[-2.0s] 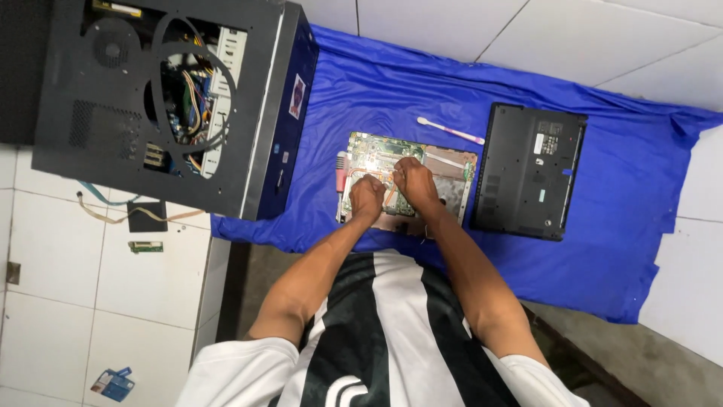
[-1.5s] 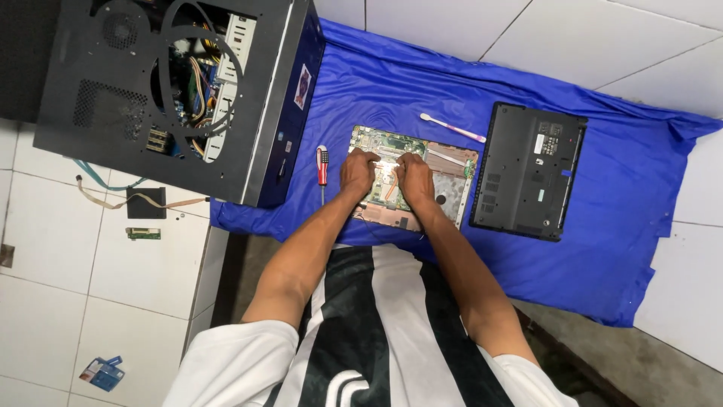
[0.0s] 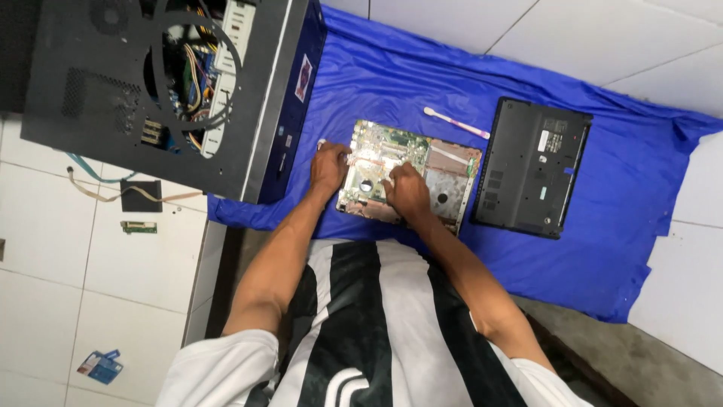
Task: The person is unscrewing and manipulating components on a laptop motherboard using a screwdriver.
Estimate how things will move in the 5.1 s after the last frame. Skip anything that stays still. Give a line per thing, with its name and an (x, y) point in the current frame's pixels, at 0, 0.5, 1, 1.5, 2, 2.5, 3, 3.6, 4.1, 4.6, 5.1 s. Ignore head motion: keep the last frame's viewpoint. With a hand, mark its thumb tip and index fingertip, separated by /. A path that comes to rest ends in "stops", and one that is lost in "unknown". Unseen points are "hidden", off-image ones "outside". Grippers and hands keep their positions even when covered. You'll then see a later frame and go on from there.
red and white screwdriver: (322, 145) (322, 145) (322, 145) (322, 145) (322, 145) (319, 170) (413, 187) (377, 228) (363, 225) (339, 263) (345, 267)
left hand: (341, 156)/(350, 154) (343, 167)/(347, 162) (354, 183)/(343, 165) (353, 182)/(343, 163) (355, 183)/(346, 167) (328, 175)/(315, 167) (371, 169)/(374, 153) (375, 187)/(383, 172) stops
right hand: (385, 182)/(393, 179) (386, 177)/(391, 179) (392, 179)/(391, 178) (397, 182)/(400, 170) (396, 174)/(400, 172) (418, 169)/(417, 164) (412, 157)/(424, 128) (400, 177)/(408, 159) (396, 178)/(402, 160) (392, 183)/(386, 158) (393, 184)/(383, 170)

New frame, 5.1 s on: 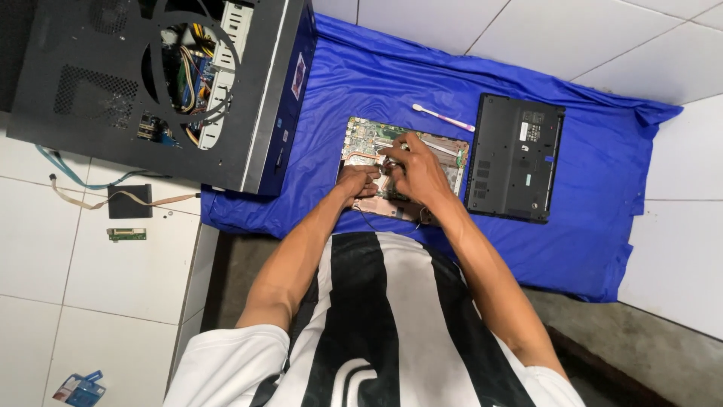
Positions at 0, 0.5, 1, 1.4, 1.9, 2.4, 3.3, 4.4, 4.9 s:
red and white screwdriver: (391, 164) (394, 157) (386, 155) (396, 131) (399, 140) (397, 140) (393, 137) (386, 148) (444, 174)
left hand: (370, 179)/(377, 168) (374, 175)/(377, 164) (385, 171)/(392, 156) (380, 143)/(391, 122) (373, 181)/(378, 172) (373, 173)/(377, 165) (387, 144)/(396, 131) (374, 155)/(374, 141) (380, 171)/(372, 168)
right hand: (393, 168)/(382, 155) (391, 162)/(387, 143) (386, 163)/(386, 147) (401, 140)/(401, 125) (405, 144)/(405, 131) (405, 146)/(404, 132) (397, 142)/(389, 132) (388, 156)/(382, 145) (437, 177)/(446, 167)

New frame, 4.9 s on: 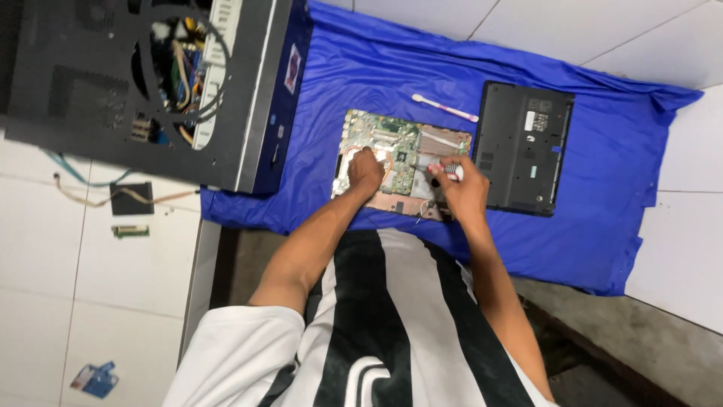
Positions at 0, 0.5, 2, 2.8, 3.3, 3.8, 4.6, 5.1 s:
red and white screwdriver: (441, 170) (446, 184) (395, 157) (402, 159) (406, 161) (406, 161) (404, 164) (404, 178)
left hand: (378, 164)/(371, 161) (385, 160)/(376, 160) (349, 159)/(345, 147) (350, 158)/(349, 148) stops
right hand: (434, 172)/(443, 162) (444, 186)/(452, 179) (388, 165)/(396, 161) (392, 165)/(392, 159) (391, 165)/(392, 158) (390, 166)/(390, 150) (390, 170)/(392, 155) (398, 185)/(396, 179)

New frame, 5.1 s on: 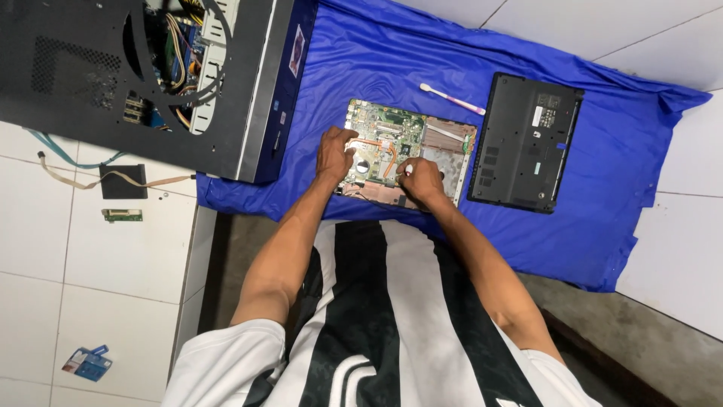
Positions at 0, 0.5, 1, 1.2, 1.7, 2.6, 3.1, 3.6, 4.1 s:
red and white screwdriver: (408, 171) (441, 167) (433, 198) (432, 180) (416, 180) (416, 180) (405, 180) (384, 181) hidden
left hand: (352, 150)/(357, 136) (370, 153)/(374, 158) (374, 177)/(386, 158) (379, 167)/(396, 163) (369, 168)/(389, 168) (374, 168)/(393, 168) (394, 179)/(406, 175) (379, 180)/(393, 178) (393, 187)/(402, 184)
right hand: (401, 177)/(399, 171) (424, 155)/(434, 154) (443, 181)/(449, 185) (425, 173)/(444, 169) (404, 175)/(423, 169) (403, 176)/(421, 171) (392, 181)/(410, 171) (374, 188)/(385, 176) (407, 172)/(411, 166)

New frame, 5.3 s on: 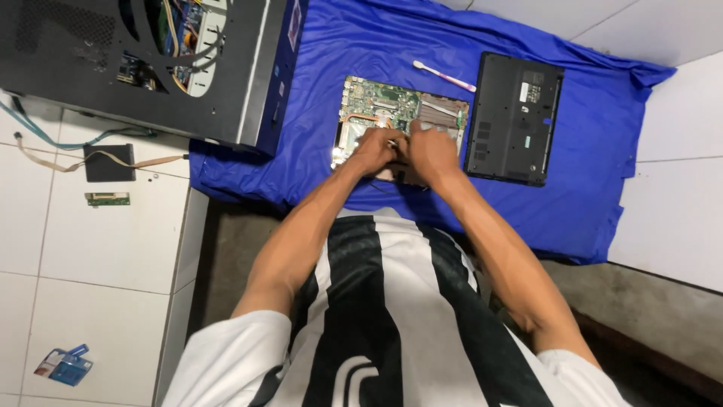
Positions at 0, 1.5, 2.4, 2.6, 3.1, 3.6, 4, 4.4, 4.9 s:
red and white screwdriver: hidden (416, 151) (413, 150) (411, 152) (412, 150) (407, 154) (405, 149) (425, 150) (444, 167)
left hand: (398, 154)/(409, 143) (373, 174)/(385, 154) (371, 177)/(384, 155) (370, 177)/(384, 155) (370, 177)/(385, 154) (369, 178)/(386, 154) (370, 178)/(385, 154) (370, 177)/(381, 159) (368, 159)/(374, 153)
right hand: (405, 140)/(416, 131) (420, 161)/(431, 150) (417, 161)/(417, 148) (416, 162)/(416, 150) (418, 159)/(419, 148) (407, 164)/(409, 154) (405, 156)/(414, 152) (422, 156)/(433, 143) (448, 173)/(457, 168)

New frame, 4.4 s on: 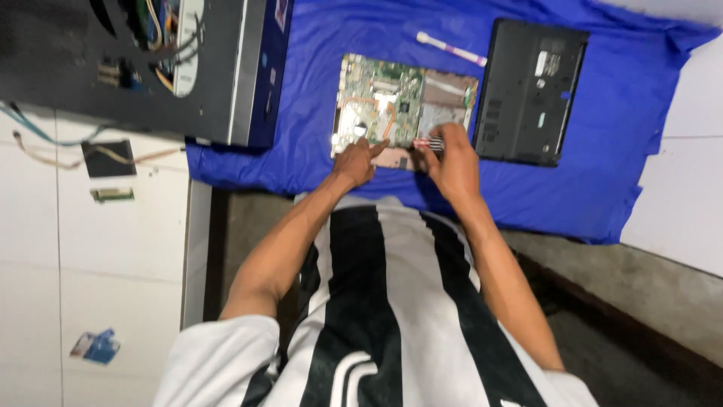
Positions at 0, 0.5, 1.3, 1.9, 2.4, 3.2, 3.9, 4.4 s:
red and white screwdriver: (425, 144) (446, 158) (439, 156) (437, 155) (436, 155) (435, 156) hidden hidden
left hand: (371, 166)/(382, 146) (369, 147)/(375, 140) (371, 163)/(379, 144) (370, 163)/(379, 143) (370, 162)/(379, 143) (371, 162)/(379, 142) (408, 143)/(420, 136) (411, 150)/(410, 148)
right hand: (422, 150)/(434, 136) (450, 165)/(461, 158) (439, 162)/(448, 154) (437, 161)/(444, 152) (436, 163)/(444, 154) (436, 164)/(444, 155) (410, 123)/(416, 119) (424, 149)/(422, 130)

